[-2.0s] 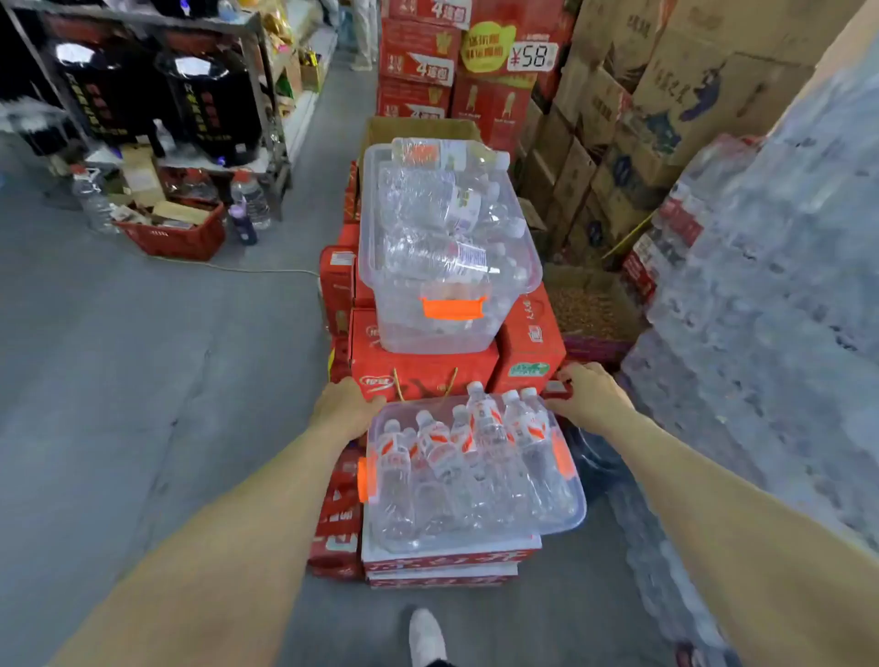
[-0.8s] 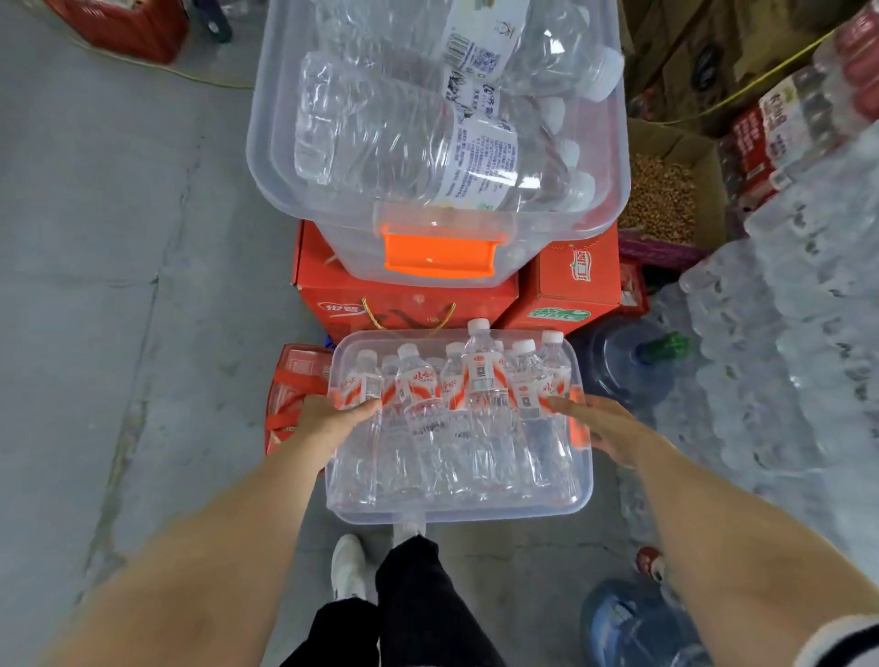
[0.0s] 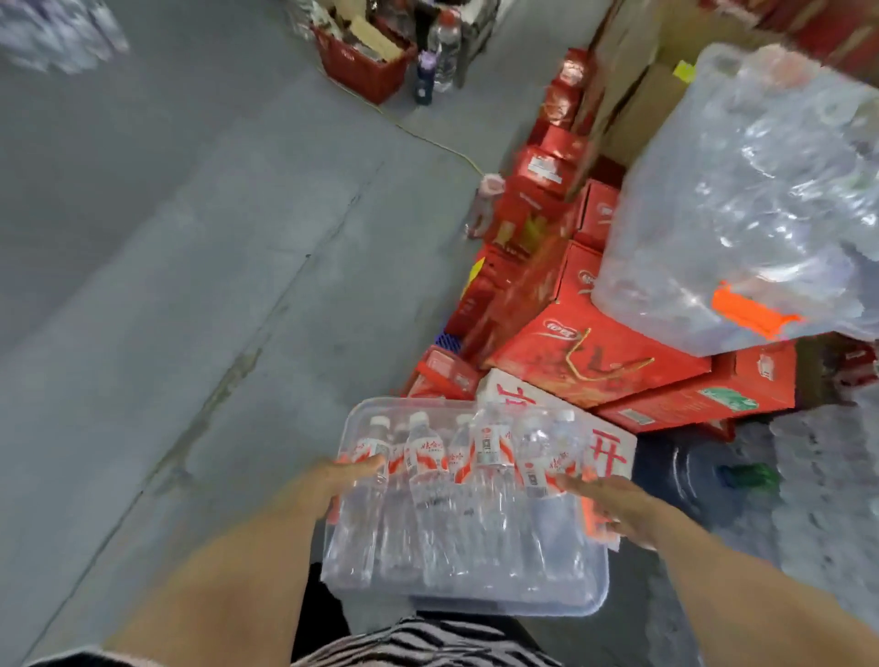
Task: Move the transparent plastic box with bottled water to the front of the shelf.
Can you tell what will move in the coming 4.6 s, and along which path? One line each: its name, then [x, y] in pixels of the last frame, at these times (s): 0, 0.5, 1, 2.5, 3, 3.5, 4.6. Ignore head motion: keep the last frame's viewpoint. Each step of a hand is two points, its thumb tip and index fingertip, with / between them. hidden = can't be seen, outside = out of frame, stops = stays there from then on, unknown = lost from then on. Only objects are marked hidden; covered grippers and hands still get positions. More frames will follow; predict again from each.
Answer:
clear plastic box of red-label water bottles: [467, 509] [66, 502] outside outside outside outside outside
red-label water bottle: [493, 481] [100, 467] outside outside outside outside hidden
red-label water bottle: [538, 498] [158, 449] outside outside outside outside hidden
red-label water bottle: [431, 495] [28, 517] outside outside outside outside hidden
left hand: [390, 462]/[364, 500] outside outside outside outside outside outside
right hand: [547, 475]/[563, 479] [138, 424]/[234, 402] outside outside outside outside outside

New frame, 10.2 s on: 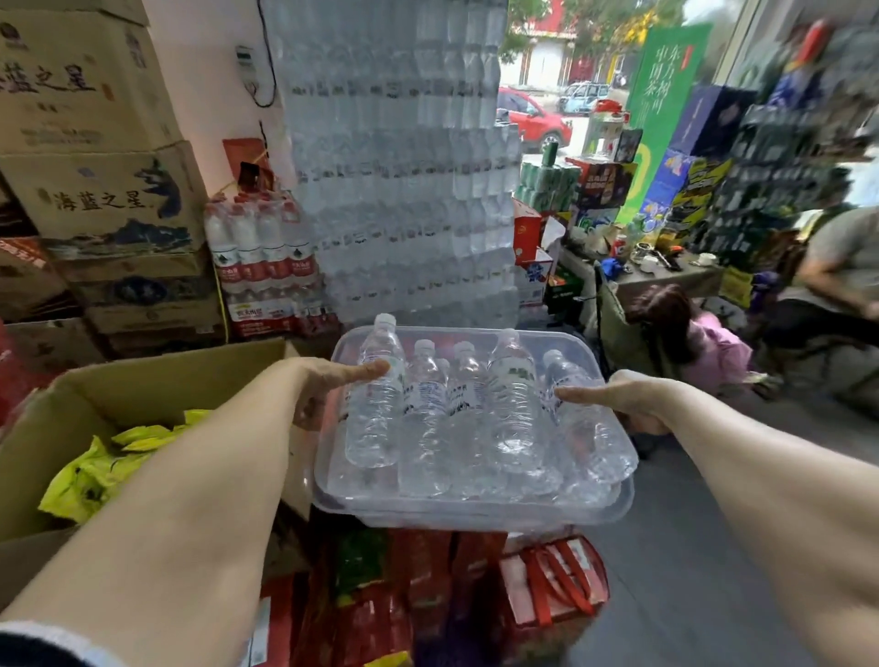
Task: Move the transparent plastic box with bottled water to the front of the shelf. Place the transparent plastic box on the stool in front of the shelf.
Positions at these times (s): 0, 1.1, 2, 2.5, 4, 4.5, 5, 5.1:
clear plastic box of white-label water bottles: [474, 429] outside hidden hidden hidden hidden hidden hidden

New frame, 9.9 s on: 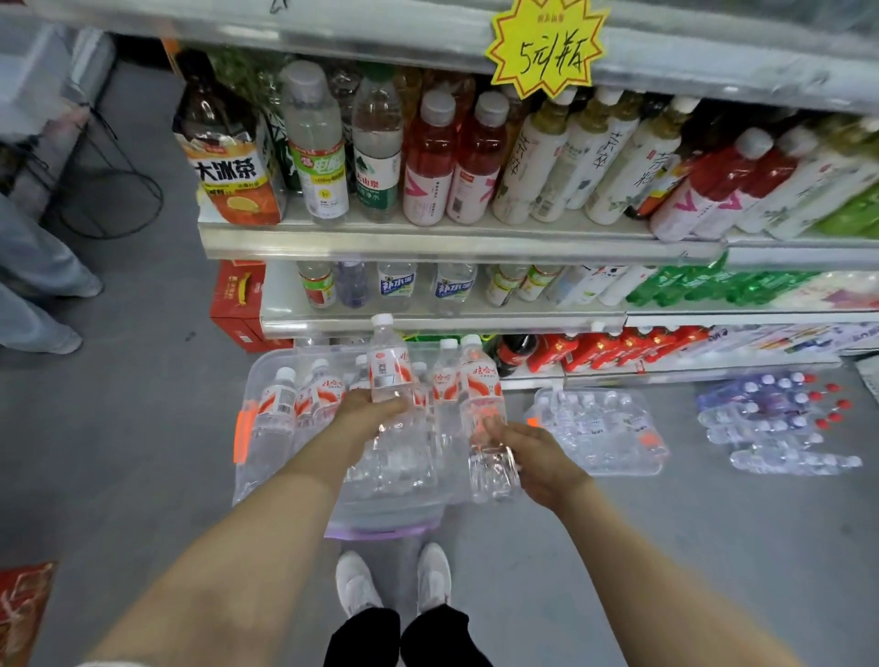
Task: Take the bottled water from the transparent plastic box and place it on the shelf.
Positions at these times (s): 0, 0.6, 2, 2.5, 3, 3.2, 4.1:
red-label water bottle: [396, 399] [349, 272] hidden hidden hidden hidden hidden
red-label water bottle: [483, 418] [487, 261] hidden hidden hidden hidden hidden
left hand: [410, 402]/[395, 398] [358, 277]/[368, 258] unknown
right hand: [480, 426]/[475, 445] [479, 293]/[467, 282] unknown

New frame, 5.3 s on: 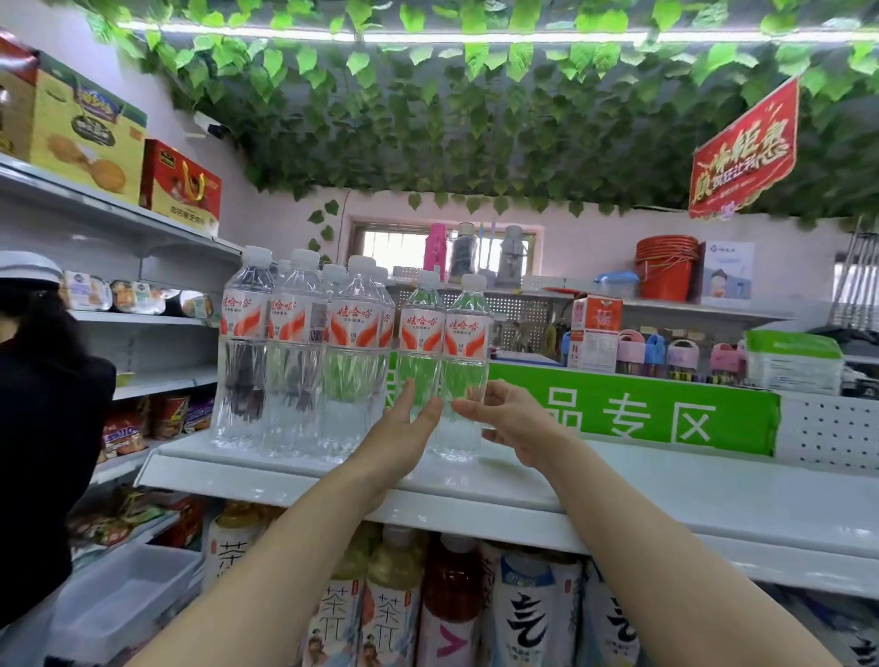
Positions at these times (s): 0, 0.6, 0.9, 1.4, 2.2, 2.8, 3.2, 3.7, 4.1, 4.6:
left hand: [440, 389]/[413, 370] [444, 410]/[406, 395] [392, 512]/[351, 440] outside outside outside outside outside outside outside
right hand: [450, 404]/[460, 395] [458, 416]/[489, 396] [459, 487]/[482, 410] outside outside outside outside outside outside outside

